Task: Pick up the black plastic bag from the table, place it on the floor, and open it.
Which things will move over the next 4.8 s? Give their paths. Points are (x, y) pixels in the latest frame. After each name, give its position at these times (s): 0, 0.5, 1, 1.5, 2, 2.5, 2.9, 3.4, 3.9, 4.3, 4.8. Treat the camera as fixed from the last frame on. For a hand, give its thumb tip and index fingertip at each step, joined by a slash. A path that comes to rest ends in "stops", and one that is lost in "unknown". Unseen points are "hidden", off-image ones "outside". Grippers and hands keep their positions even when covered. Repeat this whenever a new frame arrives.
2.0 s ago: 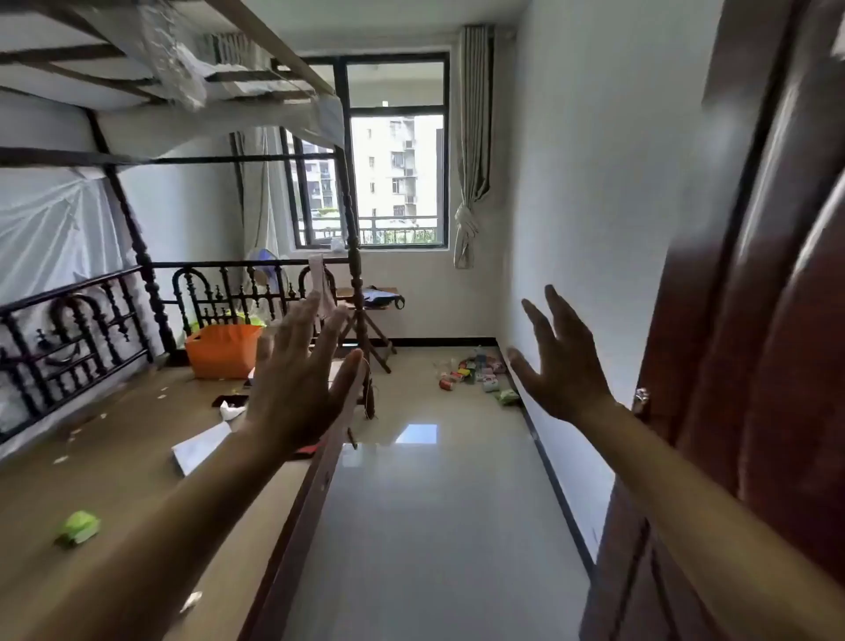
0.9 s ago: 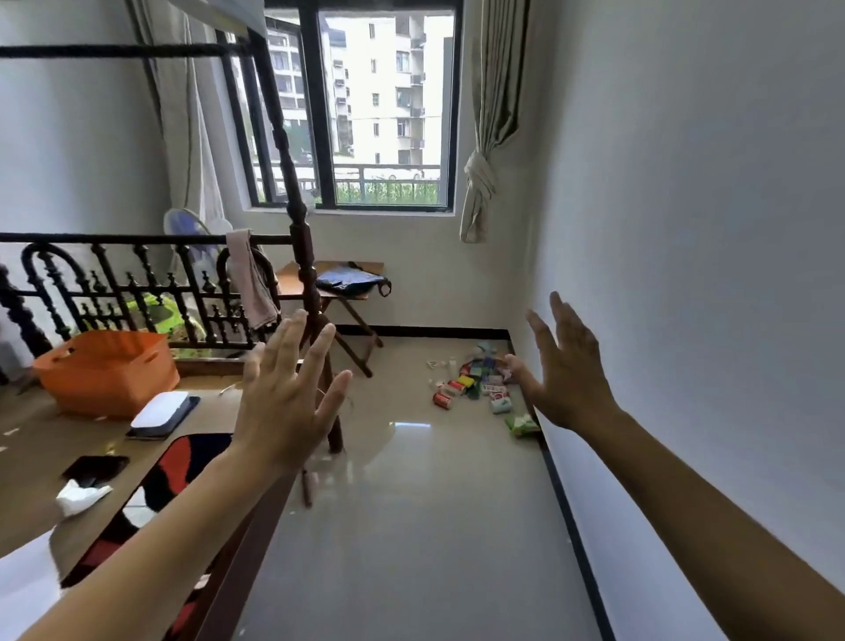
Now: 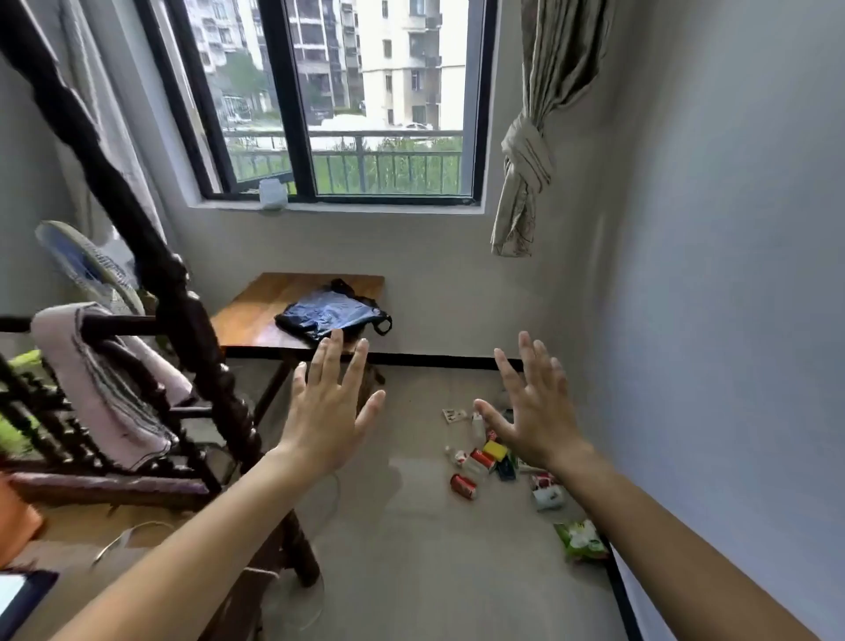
black plastic bag: (330, 313) (330, 313) (330, 313) (330, 313) (342, 314) (370, 253) (425, 258) (444, 345) (440, 396) (445, 390) (438, 398)
left hand: (380, 389)/(357, 339) (331, 286)/(312, 261) (339, 252)/(325, 238) (339, 272)/(327, 267) (343, 309)/(333, 307) (356, 259)/(357, 257) (415, 267)/(415, 270) (429, 342)/(433, 342) (428, 381)/(431, 387) (435, 382)/(438, 388) (427, 391)/(425, 400)
right hand: (481, 399)/(503, 349) (374, 293)/(384, 266) (378, 253)/(387, 239) (371, 272)/(377, 271) (367, 308)/(373, 312) (403, 259)/(403, 264) (461, 272)/(460, 276) (466, 347)/(469, 355) (459, 398)/(464, 402) (463, 387)/(466, 391) (458, 401)/(458, 407)

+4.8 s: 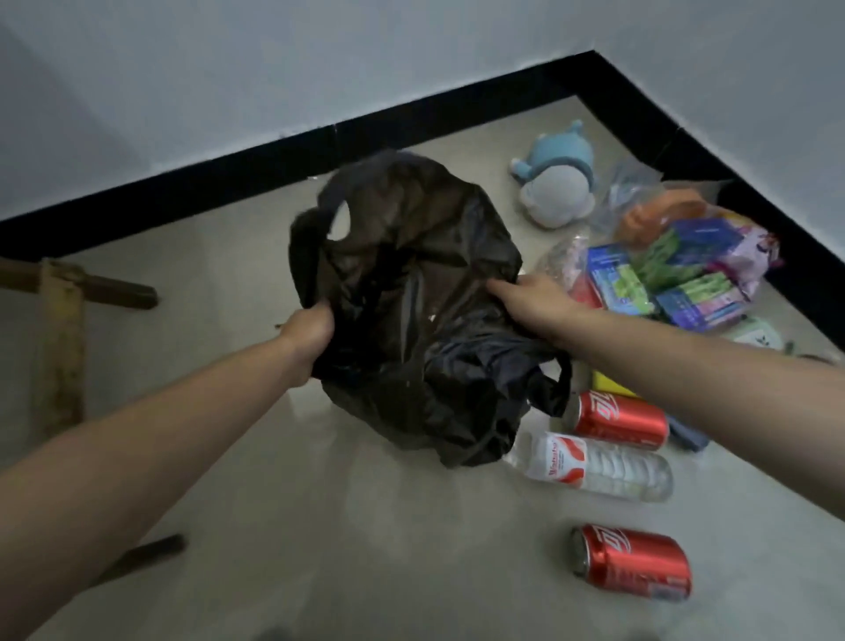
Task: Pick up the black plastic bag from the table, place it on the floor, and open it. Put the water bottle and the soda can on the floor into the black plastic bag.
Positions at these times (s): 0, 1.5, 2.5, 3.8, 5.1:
black plastic bag: (416, 315) (397, 350) (337, 353) (334, 378) (334, 378)
clear water bottle with red and white label: (591, 465) (591, 465) (591, 465) (501, 427) (310, 369)
clear water bottle with red and white label: (521, 294) (521, 294) (521, 294) (540, 336) (329, 320)
left hand: (334, 285)/(338, 314) (369, 350)/(373, 313) (358, 336)/(331, 333) (464, 439)/(470, 389) (301, 395)/(289, 346)
right hand: (484, 279)/(486, 302) (463, 438)/(431, 378) (453, 292)/(470, 282) (529, 349)/(554, 327) (360, 340)/(346, 287)

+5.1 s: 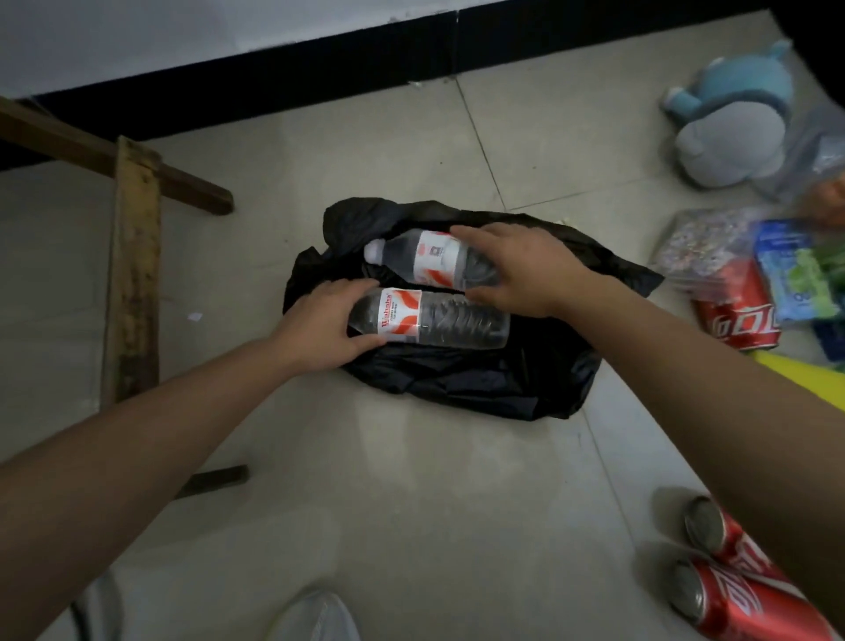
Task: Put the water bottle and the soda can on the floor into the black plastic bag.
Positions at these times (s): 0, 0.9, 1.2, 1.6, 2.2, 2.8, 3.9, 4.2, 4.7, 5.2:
black plastic bag: (462, 350) (462, 350) (464, 368) (500, 357) (506, 346) (491, 337) (468, 314) (473, 318) (483, 313) (482, 343)
clear water bottle with red and white label: (429, 319) (432, 317) (467, 354) stops
clear water bottle with red and white label: (436, 259) (459, 282) stops
red soda can: (729, 535) (729, 535) (729, 535) (729, 535) (729, 535) (729, 535) (729, 535) (729, 535) (729, 535) (791, 552)
left hand: (384, 340)/(376, 281) (376, 372)/(357, 313) (377, 380)/(365, 371) (394, 330)/(349, 355) (385, 262)/(320, 188) (340, 188)/(359, 197) (393, 365)/(418, 264) (464, 336)/(460, 275) (501, 227)/(478, 209) (786, 576)/(742, 520)
right hand: (465, 289)/(456, 221) (475, 353)/(477, 292) (492, 373)/(528, 291) (615, 313)/(619, 306) (517, 316)/(524, 277) (494, 362)/(482, 296) (560, 382)/(585, 257) (553, 369)/(564, 265) (576, 311)/(608, 254) (765, 520)/(750, 508)

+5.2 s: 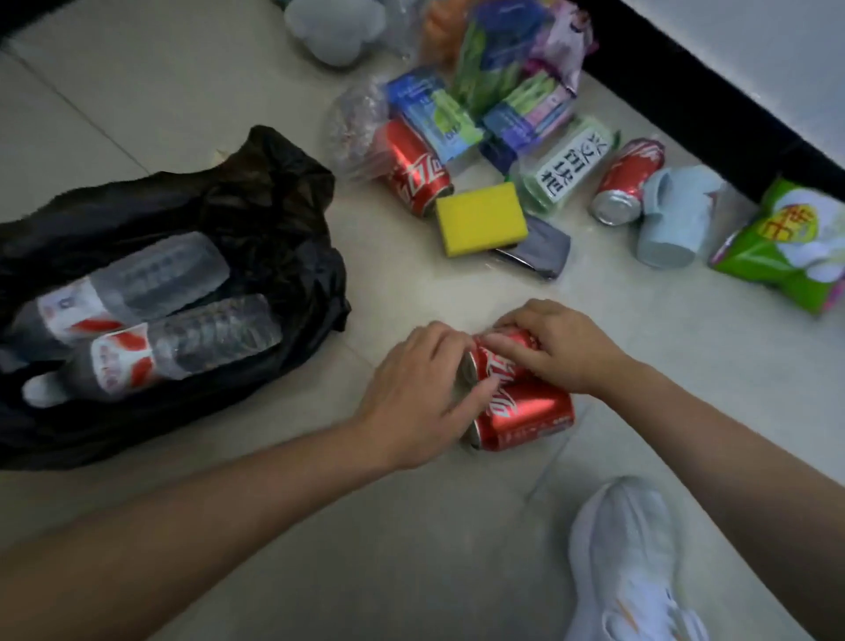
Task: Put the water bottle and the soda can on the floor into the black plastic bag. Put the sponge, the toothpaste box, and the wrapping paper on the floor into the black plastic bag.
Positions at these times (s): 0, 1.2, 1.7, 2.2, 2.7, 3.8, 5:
black plastic bag: (165, 311) (165, 311) (165, 311) (165, 311) (165, 311) (165, 311) (163, 341)
red soda can: (519, 414) (155, 418) (164, 437) (155, 443) (146, 442) stops
red soda can: (502, 354) (168, 285) (193, 306) (224, 305) stops
yellow sponge: (481, 218) (481, 218) (481, 218) (481, 218) (489, 238) (491, 52) (4, 353)
dark gray plastic wrapper: (535, 246) (535, 246) (535, 246) (535, 246) (535, 246) (289, 168) hidden
left hand: (493, 378)/(467, 352) (160, 461)/(135, 388) (158, 486)/(144, 411) (152, 484)/(145, 407) (368, 217)/(363, 151) (237, 230)/(219, 150) outside
right hand: (488, 339)/(496, 332) (151, 336)/(201, 253) (197, 336)/(197, 253) (259, 274)/(249, 220) (483, 275)/(497, 202) (445, 60)/(510, 50) (55, 381)/outside

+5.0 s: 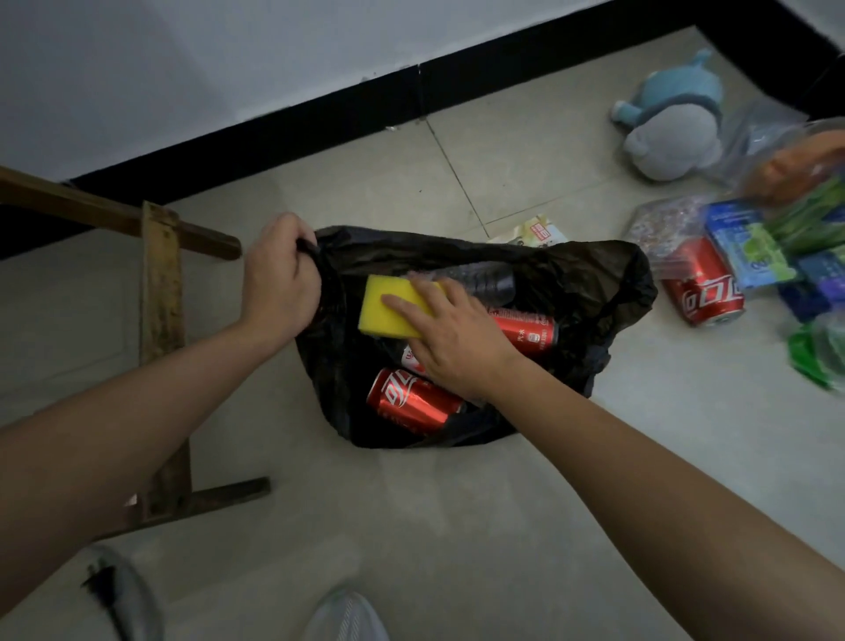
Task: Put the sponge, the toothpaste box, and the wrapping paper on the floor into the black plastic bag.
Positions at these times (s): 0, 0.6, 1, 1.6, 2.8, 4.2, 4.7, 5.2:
black plastic bag: (456, 337) (435, 335) stops
red soda can: (702, 282) (702, 282) (722, 280) (668, 278) (434, 297) (407, 307) stops
blue and green toothpaste box: (749, 244) (749, 244) (749, 244) (768, 307) (540, 278) (482, 327) (491, 357) (491, 357)
left hand: (293, 262)/(314, 252) (513, 187)/(500, 167) (733, 275)/(728, 238) (695, 291)/(666, 274) (438, 343)/(428, 271) (391, 308)/(396, 281) (425, 287)/(420, 244) (578, 216)/(563, 176)
right hand: (409, 336)/(391, 288) (675, 274)/(697, 243) (766, 314)/(795, 286) (747, 336)/(771, 333) (534, 322)/(578, 254) (501, 372)/(499, 365) (630, 293)/(611, 271) (645, 275)/(671, 233)

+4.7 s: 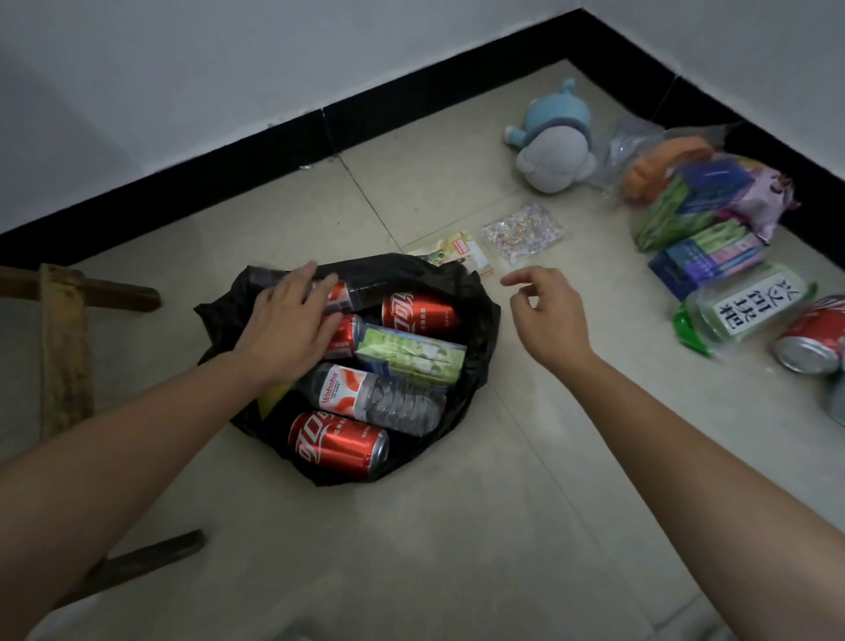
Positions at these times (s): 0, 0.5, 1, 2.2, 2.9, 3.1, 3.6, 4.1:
red soda can: (338, 336) (338, 336) (338, 336) (338, 336) (338, 336) (338, 336) (341, 329) (325, 308)
blue, green and pink toothpaste box: (706, 258) (706, 258) (706, 258) (643, 368) (373, 289) (382, 327) (417, 328) (387, 335)
clear speckled plastic packet: (522, 234) (522, 234) (522, 234) (572, 249) (306, 356) (306, 354) (288, 380) (288, 380)
left hand: (339, 314)/(331, 274) (474, 233)/(458, 199) (568, 290)/(556, 243) (586, 255)/(560, 225) (304, 369)/(293, 328) (306, 347)/(294, 328) (354, 336)/(351, 298) (346, 319)/(333, 288)
right hand: (523, 296)/(504, 278) (544, 278)/(560, 238) (645, 297)/(695, 263) (618, 379)/(666, 358) (361, 334)/(390, 270) (380, 369)/(390, 308) (425, 319)/(414, 310) (405, 327)/(429, 329)

